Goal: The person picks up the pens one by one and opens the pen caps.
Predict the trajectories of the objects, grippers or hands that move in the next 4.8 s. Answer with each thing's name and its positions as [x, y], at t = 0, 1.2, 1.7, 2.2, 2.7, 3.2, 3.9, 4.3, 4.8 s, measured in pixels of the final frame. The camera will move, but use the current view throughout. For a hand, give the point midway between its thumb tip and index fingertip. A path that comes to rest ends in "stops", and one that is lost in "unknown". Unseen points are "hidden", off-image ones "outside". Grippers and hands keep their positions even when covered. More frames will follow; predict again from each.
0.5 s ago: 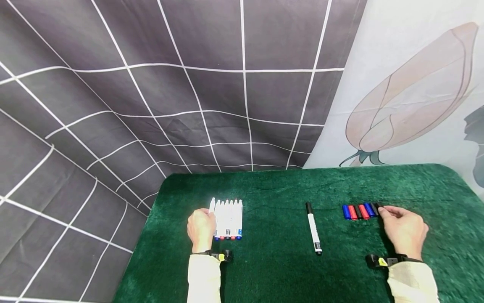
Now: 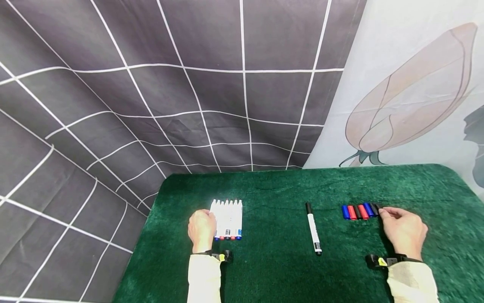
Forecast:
white marker pen with black end: [314, 232] [314, 232] [314, 232] [313, 233] [304, 234] [291, 220] [286, 215] [291, 217] [288, 219]
black pen cap: [309, 208] [309, 208] [309, 208] [308, 208] [319, 219] [314, 213] [308, 215] [306, 216] [303, 219]
left hand: [213, 216] [302, 220] [317, 234] [323, 249] [305, 244] [289, 225] [288, 214] [296, 215] [302, 218]
right hand: [391, 209] [382, 202] [341, 204] [331, 206] [329, 208] [316, 210] [309, 215] [307, 216] [303, 218]

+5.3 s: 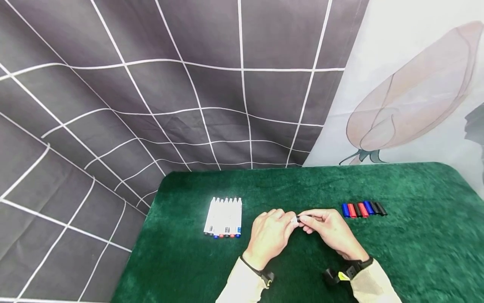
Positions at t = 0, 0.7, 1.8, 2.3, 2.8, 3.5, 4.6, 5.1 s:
white marker pen with black end: [290, 221] [286, 224] [282, 226] [281, 226] [275, 221] [263, 214] [212, 201] [206, 206]
black pen cap: [301, 219] [299, 220] [297, 222] [297, 223] [309, 210] [314, 207] [378, 195] [389, 202]
left hand: [300, 222] [297, 226] [293, 231] [291, 231] [285, 226] [275, 217] [214, 197] [206, 207]
right hand: [303, 219] [300, 221] [298, 223] [298, 224] [309, 211] [317, 210] [388, 199] [400, 207]

